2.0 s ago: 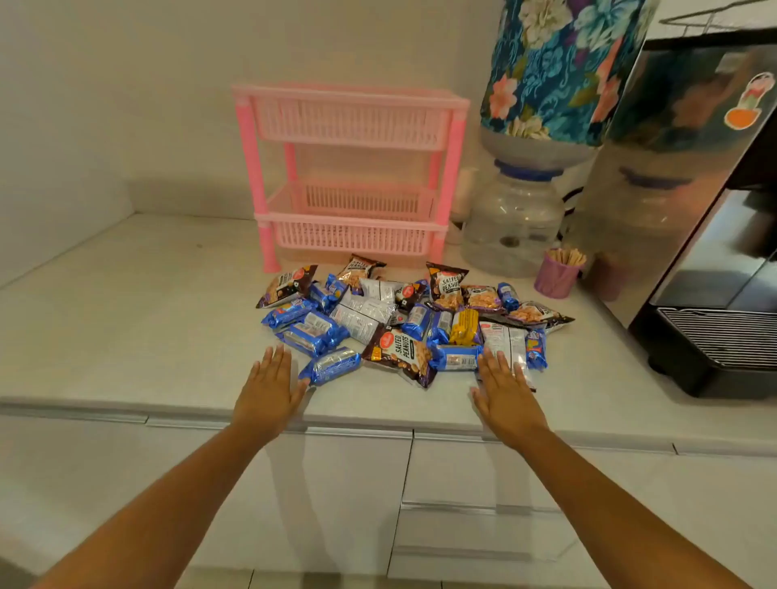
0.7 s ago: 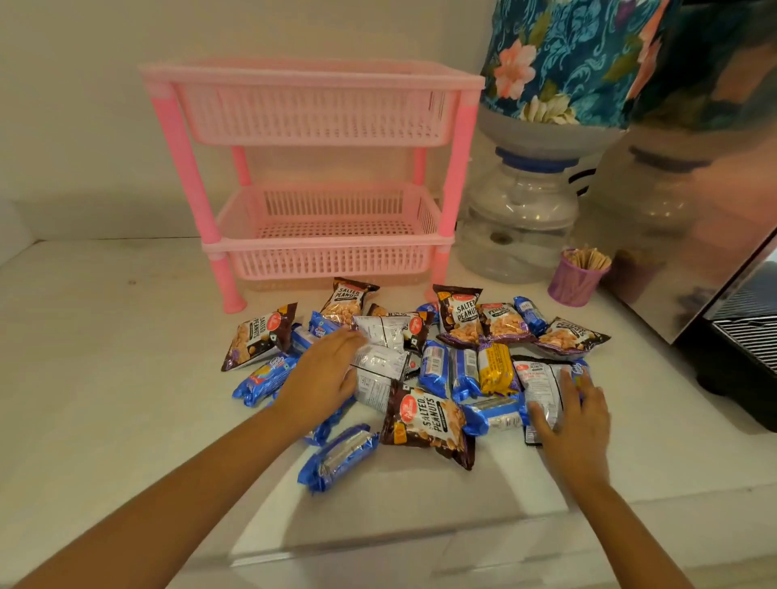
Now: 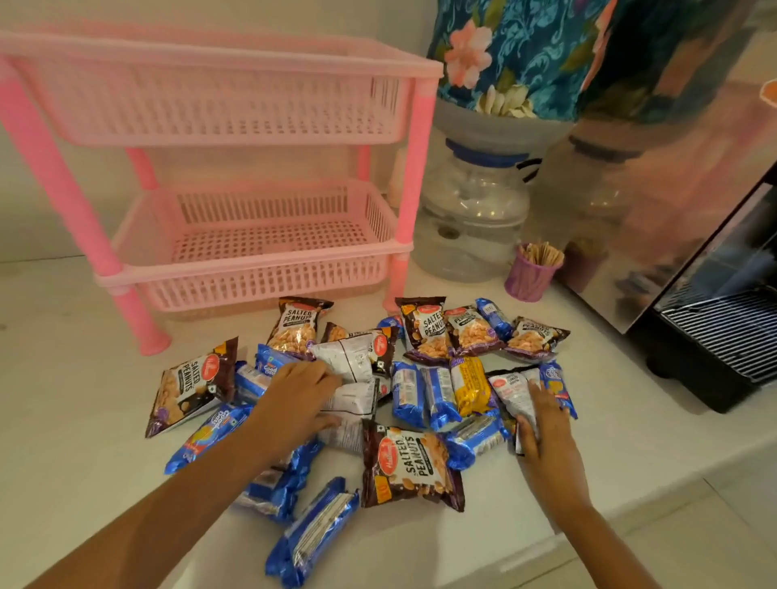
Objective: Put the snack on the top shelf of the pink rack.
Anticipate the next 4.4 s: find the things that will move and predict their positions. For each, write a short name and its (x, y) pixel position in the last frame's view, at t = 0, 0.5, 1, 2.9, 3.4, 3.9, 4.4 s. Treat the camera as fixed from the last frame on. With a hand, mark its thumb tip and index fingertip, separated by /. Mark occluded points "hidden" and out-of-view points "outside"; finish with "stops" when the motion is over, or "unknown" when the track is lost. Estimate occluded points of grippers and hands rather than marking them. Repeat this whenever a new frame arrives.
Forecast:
salted peanuts packet: (348, 410) (333, 413) (320, 364) hidden (131, 94) stops
salted peanuts packet: (516, 398) (488, 370) (432, 367) hidden (208, 86) stops
left hand: (344, 416)/(347, 373) (327, 421)/(323, 375) (318, 382)/(295, 353) unknown
right hand: (520, 417)/(534, 382) (502, 369)/(481, 366) (470, 331)/(417, 347) unknown

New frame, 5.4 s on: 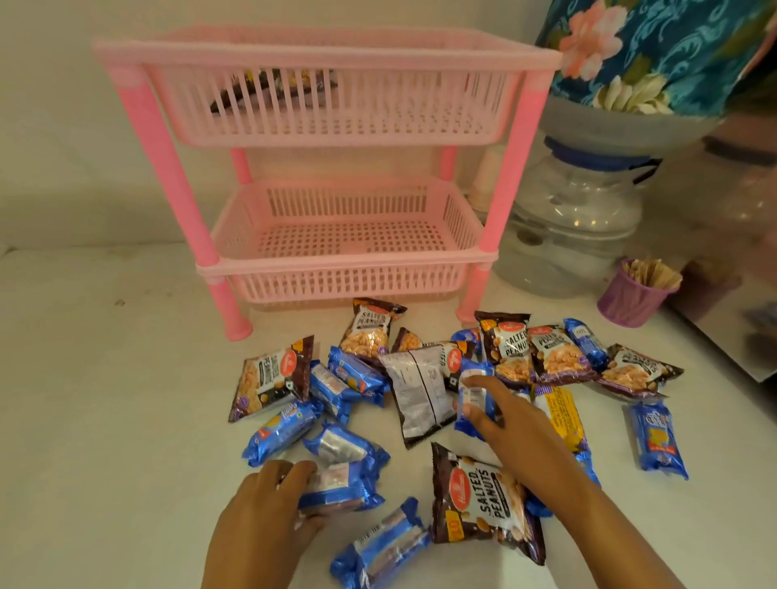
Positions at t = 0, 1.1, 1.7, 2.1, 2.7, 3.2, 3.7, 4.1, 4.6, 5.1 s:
blue biscuit pack: (336, 486) outside (348, 94) (357, 97) stops
blue biscuit pack: (474, 396) outside (385, 102) (394, 96) stops
blue biscuit pack: (381, 545) (381, 545) (381, 545) (381, 545) (381, 545) (381, 545) (387, 533) (383, 542) (373, 454) (371, 55)
blue biscuit pack: (571, 486) (571, 486) (571, 486) (571, 486) (571, 486) (571, 486) (554, 486) (565, 489) (531, 421) (504, 61)
left hand: (338, 499)/(323, 443) outside (368, 71)/(341, 77) (376, 59)/(350, 71) (342, 102)/(330, 104) (354, 478)/(334, 443) (405, 548)/(385, 483) (394, 554)/(380, 488) (381, 466)/(366, 411) (383, 92)/(349, 89)
right hand: (461, 403)/(458, 374) outside (385, 79)/(376, 76) (392, 49)/(386, 40) (475, 123)/(445, 75) (549, 446)/(535, 408) (530, 506)/(536, 462) (532, 502)/(555, 451) (502, 466)/(525, 393) (478, 113)/(516, 20)

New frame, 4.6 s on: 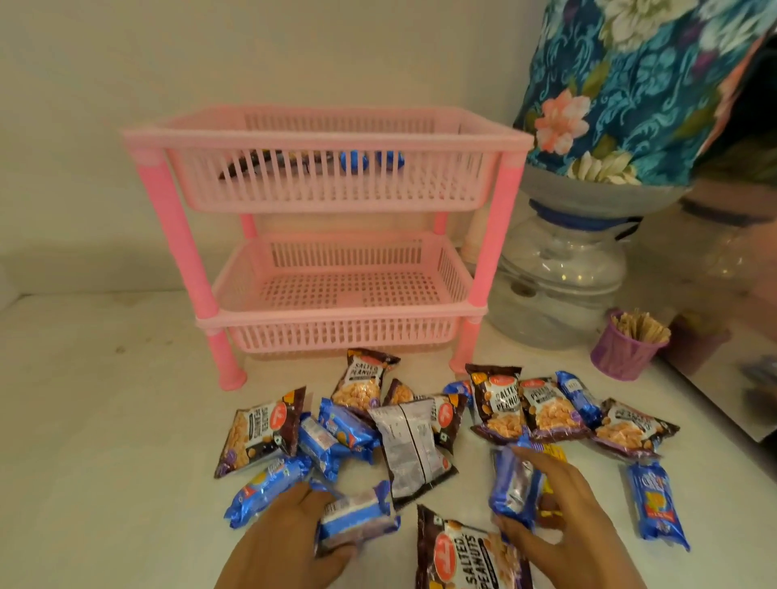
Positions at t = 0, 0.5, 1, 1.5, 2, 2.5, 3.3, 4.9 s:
blue biscuit pack: (357, 516) (350, 149) (283, 91) (259, 137) (237, 180) stops
blue biscuit pack: (516, 483) (471, 152) (444, 118) (428, 156) (430, 157) (425, 162) stops
salted peanuts packet: (495, 402) (495, 402) hidden hidden hidden hidden (494, 403) (488, 385)
left hand: (365, 529)/(352, 467) (366, 178)/(337, 174) (285, 116)/(248, 119) unknown
right hand: (489, 532)/(508, 453) (450, 196)/(479, 123) (443, 145)/(439, 90) (429, 172)/(424, 142) (435, 156)/(433, 150) (432, 109)/(432, 106) (497, 401)/(506, 365) (470, 410)/(490, 370)

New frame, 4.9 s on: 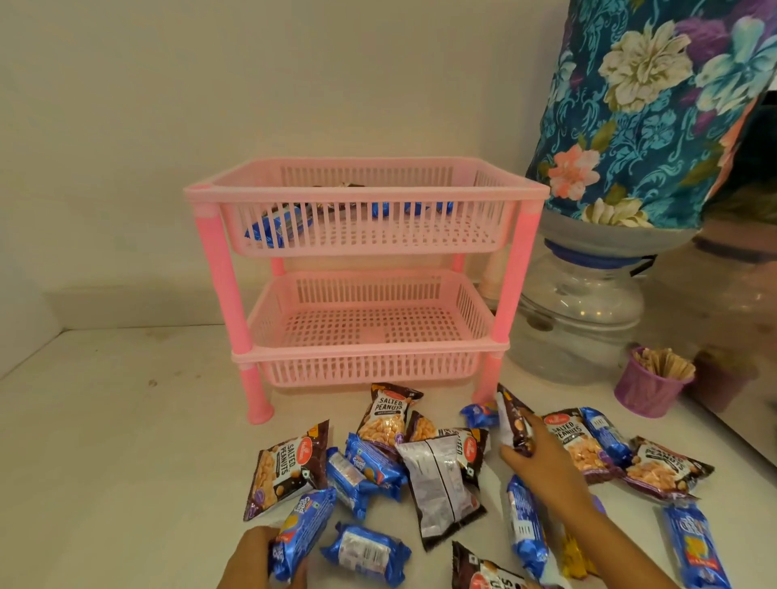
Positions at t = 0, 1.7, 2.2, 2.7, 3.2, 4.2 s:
blue biscuit pack: (301, 532) hidden (338, 219) stops
salted peanuts packet: (514, 420) hidden (395, 218) stops
blue biscuit pack: (367, 554) (367, 554) (367, 554) (367, 554) (367, 554) (363, 518)
yellow snack pack: (578, 553) (578, 553) (578, 553) (578, 553) (578, 553) (586, 510)

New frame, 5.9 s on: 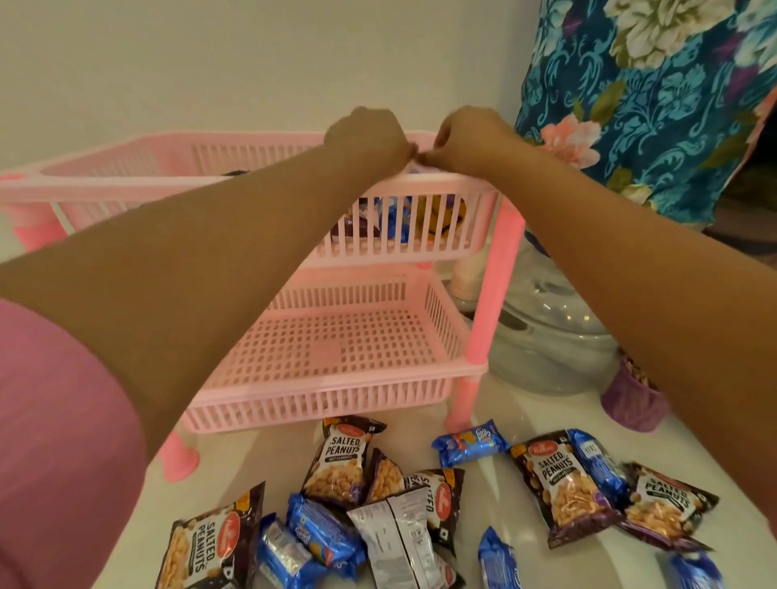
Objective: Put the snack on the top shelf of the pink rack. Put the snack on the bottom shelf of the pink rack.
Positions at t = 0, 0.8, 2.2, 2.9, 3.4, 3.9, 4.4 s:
salted peanuts packet: (212, 544) (212, 544) (187, 559) (199, 557) (260, 329) (263, 331) (249, 332)
salted peanuts packet: (563, 486) (563, 486) (533, 492) (481, 484) (311, 297) (309, 320) (301, 334)
left hand: (411, 142)/(376, 147) (293, 485)/(271, 436) (221, 571)/(190, 548) (233, 569)/(182, 506) (265, 351)/(267, 301) (266, 361)/(269, 314) (269, 337)/(261, 298)
right hand: (415, 152)/(438, 152) (524, 439)/(537, 382) (523, 545)/(531, 486) (476, 516)/(466, 464) (307, 309)/(304, 281) (271, 331)/(287, 310) (284, 327)/(292, 296)

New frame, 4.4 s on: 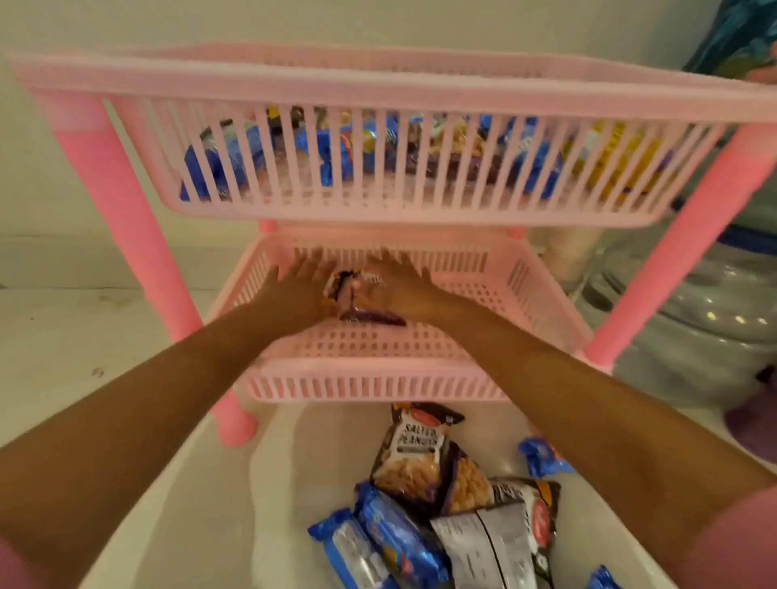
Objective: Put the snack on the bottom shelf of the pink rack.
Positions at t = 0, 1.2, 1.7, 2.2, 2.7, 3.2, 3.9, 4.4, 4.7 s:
blue biscuit pack: (353, 553) (340, 554) (422, 335) (428, 280) (422, 286) (421, 295) stops
blue biscuit pack: (602, 579) (612, 578) (487, 327) (455, 281) (448, 290) (454, 295) stops
left hand: (337, 299)/(329, 254) outside/(311, 513) (445, 381)/(407, 299) (429, 304)/(424, 254) (426, 305)/(416, 250) (453, 439)/(421, 345) outside/(333, 538) outside outside
right hand: (356, 290)/(364, 255) outside/(624, 543) (487, 313)/(505, 298) (444, 274)/(464, 272) (439, 278)/(451, 284) (555, 410)/(540, 392) outside/(579, 577) outside (775, 583)/outside

